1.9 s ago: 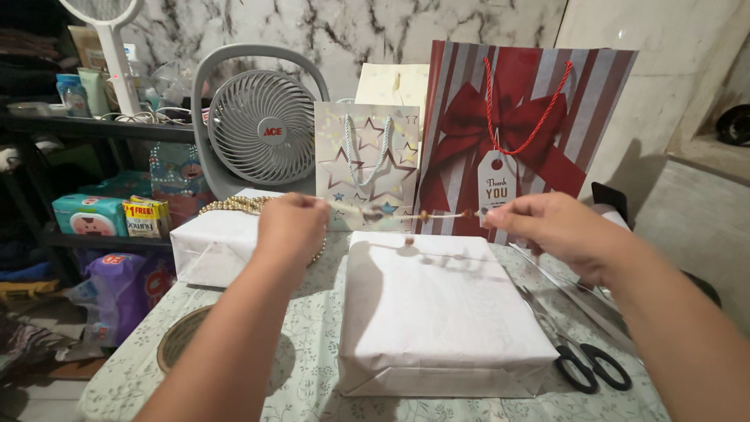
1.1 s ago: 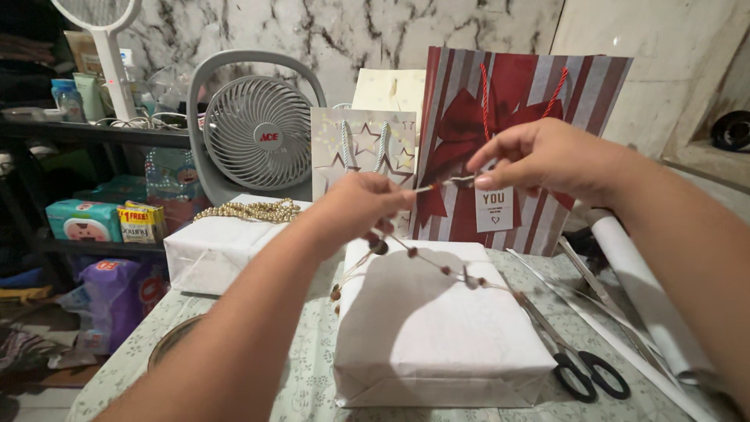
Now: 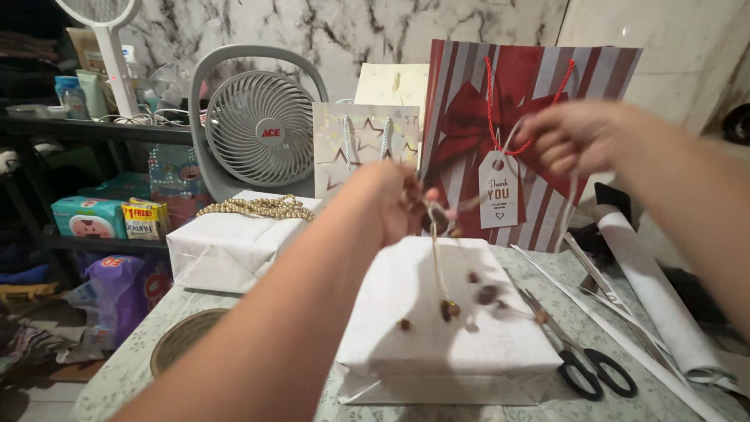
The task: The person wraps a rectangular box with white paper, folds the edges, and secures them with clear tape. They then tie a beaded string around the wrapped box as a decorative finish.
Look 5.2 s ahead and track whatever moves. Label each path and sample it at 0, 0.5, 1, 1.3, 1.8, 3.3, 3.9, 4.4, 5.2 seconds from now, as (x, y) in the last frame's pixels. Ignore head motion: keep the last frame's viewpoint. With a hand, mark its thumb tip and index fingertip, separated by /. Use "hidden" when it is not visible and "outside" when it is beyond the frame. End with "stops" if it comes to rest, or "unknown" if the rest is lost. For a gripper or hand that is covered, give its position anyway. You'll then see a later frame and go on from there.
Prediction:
white paper-wrapped box: (443, 320) (443, 320) (443, 320) (443, 320) (443, 320) (444, 319) (459, 250) (452, 246) (420, 275)
string with brown beads: (443, 240) (429, 277) (422, 279) (424, 281) (431, 286) (433, 276) (414, 231) (445, 327) (322, 286)
left hand: (412, 173)/(413, 183) (365, 234)/(346, 236) (343, 250)/(344, 259) (356, 249)/(351, 280) (381, 268)/(374, 262) (352, 264)/(355, 281) (366, 246)/(390, 257) (446, 281)/(475, 270) (482, 322)/(501, 333)
right hand: (528, 128)/(525, 137) (479, 221)/(479, 225) (511, 271)/(505, 279) (524, 284)/(520, 297) (518, 284)/(522, 286) (524, 314)/(519, 309) (528, 204)/(521, 198) (402, 150)/(396, 154) (327, 248)/(333, 251)

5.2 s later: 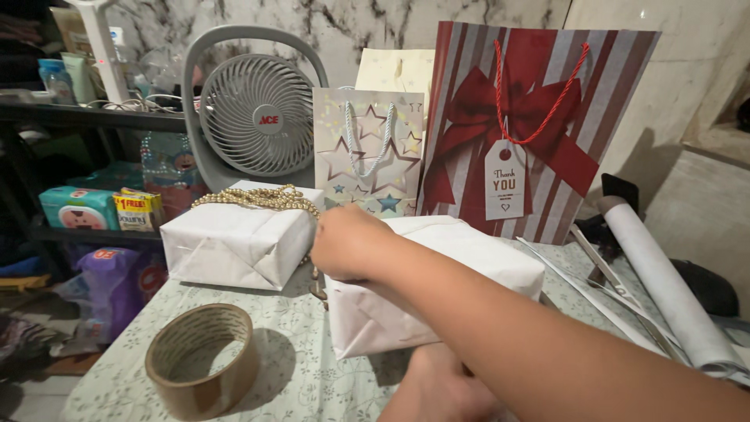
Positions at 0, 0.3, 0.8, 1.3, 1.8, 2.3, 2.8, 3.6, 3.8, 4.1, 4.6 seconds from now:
white paper-wrapped box: (434, 279) (436, 285) (428, 306) stops
string with brown beads: (319, 285) (332, 297) (423, 250) (417, 249) (445, 190) (410, 213) (383, 241) (304, 315) stops
roll of tape: (204, 360) (204, 360) (204, 360) (204, 360) (204, 360) (204, 360) (204, 360) (353, 253) (402, 247) (444, 269) (468, 258)
left hand: (488, 319)/(507, 330) (502, 353)/(495, 358) (403, 285)/(391, 316) (348, 254)/(345, 254) (347, 187)/(349, 197) (391, 211)/(394, 199) (310, 246)/(305, 244) (366, 198)/(362, 172) (389, 201)/(379, 189) (418, 189)/(412, 198) (441, 180)/(428, 176)
right hand: (323, 243)/(329, 246) (334, 263)/(340, 262) (505, 230)/(478, 217) (508, 244)/(503, 250) (488, 162)/(488, 168) (419, 209)/(420, 209) (423, 240)/(426, 234) (364, 244)/(357, 253) (405, 237)/(387, 237) (438, 251)/(415, 256) (459, 222)/(445, 243)

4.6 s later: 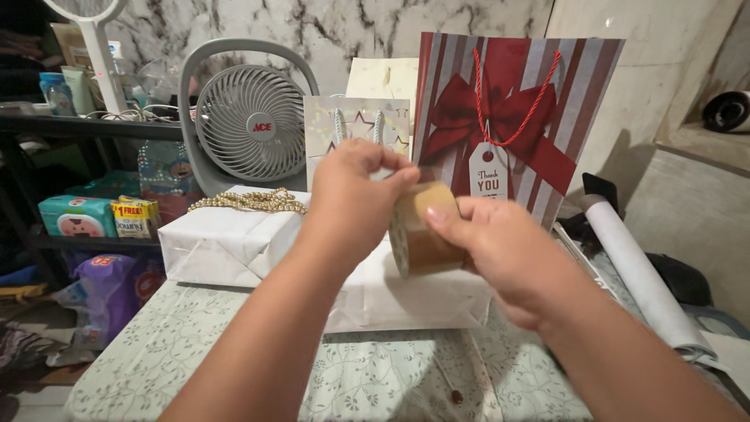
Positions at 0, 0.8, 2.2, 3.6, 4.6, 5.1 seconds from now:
string with brown beads: (291, 292) (291, 292) (291, 292) (291, 292) (291, 292) (373, 232)
roll of tape: (427, 230) (419, 235) (478, 247) (191, 325) (195, 320) (195, 320)
black-handled scissors: hidden (562, 328) (589, 208) (556, 309) hidden hidden
piece of clear tape: hidden hidden (489, 169) hidden (407, 189) (402, 188)
left hand: (415, 172)/(404, 169) (426, 201)/(420, 156) (488, 210)/(484, 160) (258, 296)/(283, 234) (343, 226)/(344, 206) (352, 234)/(351, 236)
right hand: (431, 209)/(420, 229) (570, 341)/(601, 341) (588, 249)/(607, 238) (553, 313)/(581, 300) (417, 213)/(418, 189) (402, 232)/(410, 190)

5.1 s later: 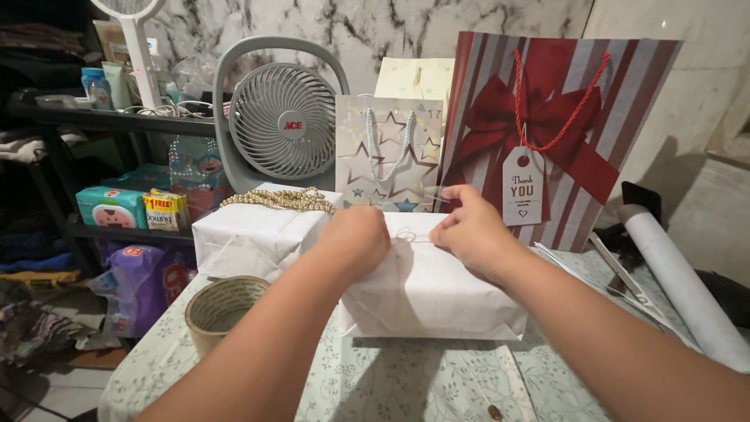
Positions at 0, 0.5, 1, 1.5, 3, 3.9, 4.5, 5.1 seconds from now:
string with brown beads: (408, 237) (428, 231) (439, 202) (426, 202) (421, 237) (426, 239) (428, 244) (429, 244)
piece of clear tape: (434, 192) (428, 195) (441, 169) (433, 183) (445, 192) (442, 190) (435, 199) (447, 204)
left hand: (380, 237)/(379, 239) (418, 231)/(417, 227) (432, 185)/(427, 173) (431, 200)/(417, 195) (402, 235)/(389, 234) (405, 236)/(409, 230) (407, 243)/(401, 242) (408, 239)/(406, 235)
right hand: (432, 237)/(442, 195) (433, 227)/(439, 195) (443, 191)/(446, 171) (435, 193)/(439, 181) (448, 239)/(454, 191) (454, 241)/(451, 194) (455, 244)/(449, 204) (452, 244)/(457, 209)

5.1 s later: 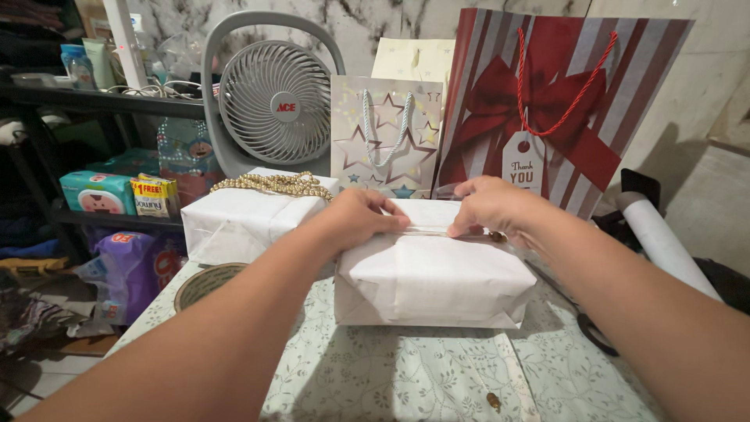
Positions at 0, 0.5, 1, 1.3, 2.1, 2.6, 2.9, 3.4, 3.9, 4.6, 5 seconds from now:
piece of clear tape: (446, 190) (448, 188) (452, 184) (456, 171) (426, 217) (425, 229) (424, 230) (418, 231) (420, 234) (426, 234) hidden
left hand: (406, 225)/(404, 221) (408, 236)/(397, 232) (408, 236)/(402, 229) (408, 235)/(403, 232) (408, 238)/(402, 234) (408, 239)/(403, 234) (409, 237)/(404, 233) (408, 238)/(402, 233) (396, 231)/(406, 230) (415, 255)/(413, 234) (485, 271)/(455, 224)
right hand: (451, 230)/(456, 195) (452, 231)/(458, 193) (450, 229)/(460, 189) (453, 217)/(461, 176) (427, 219)/(433, 218) (425, 236)/(428, 227) (423, 233)/(427, 206) (423, 236)/(421, 229) (427, 247)/(421, 231) (438, 253)/(423, 227) (510, 213)/(509, 239)

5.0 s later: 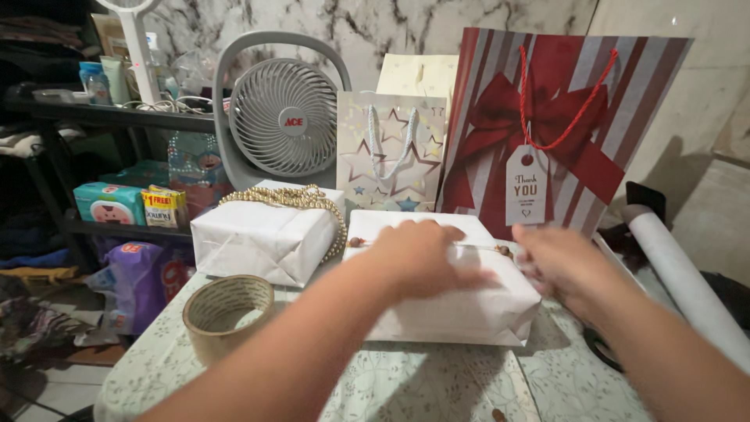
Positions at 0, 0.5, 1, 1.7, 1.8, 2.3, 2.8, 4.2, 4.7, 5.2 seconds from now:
white paper-wrapped box: (441, 279) (428, 278) (442, 231) (449, 243) (449, 240) (448, 266) (450, 244) stops
string with brown beads: (469, 246) (469, 246) (482, 206) (433, 221) (427, 213) (422, 216) (436, 193) (459, 211) (466, 224) (466, 201)
left hand: (489, 285)/(459, 238) (457, 337)/(491, 263) (467, 209)/(416, 154) (384, 186)/(393, 192) (381, 175)/(393, 189) (372, 178)/(383, 215) (370, 200)/(373, 220) (381, 191)/(369, 185) stops
right hand: (514, 227)/(513, 252) (518, 242)/(490, 276) (538, 223)/(518, 240) (542, 225)/(513, 243) (533, 228)/(508, 247) (532, 231)/(501, 235) (511, 256)/(488, 248) (469, 205)/(471, 195) (497, 248)/(496, 214) (498, 198)/(483, 187)

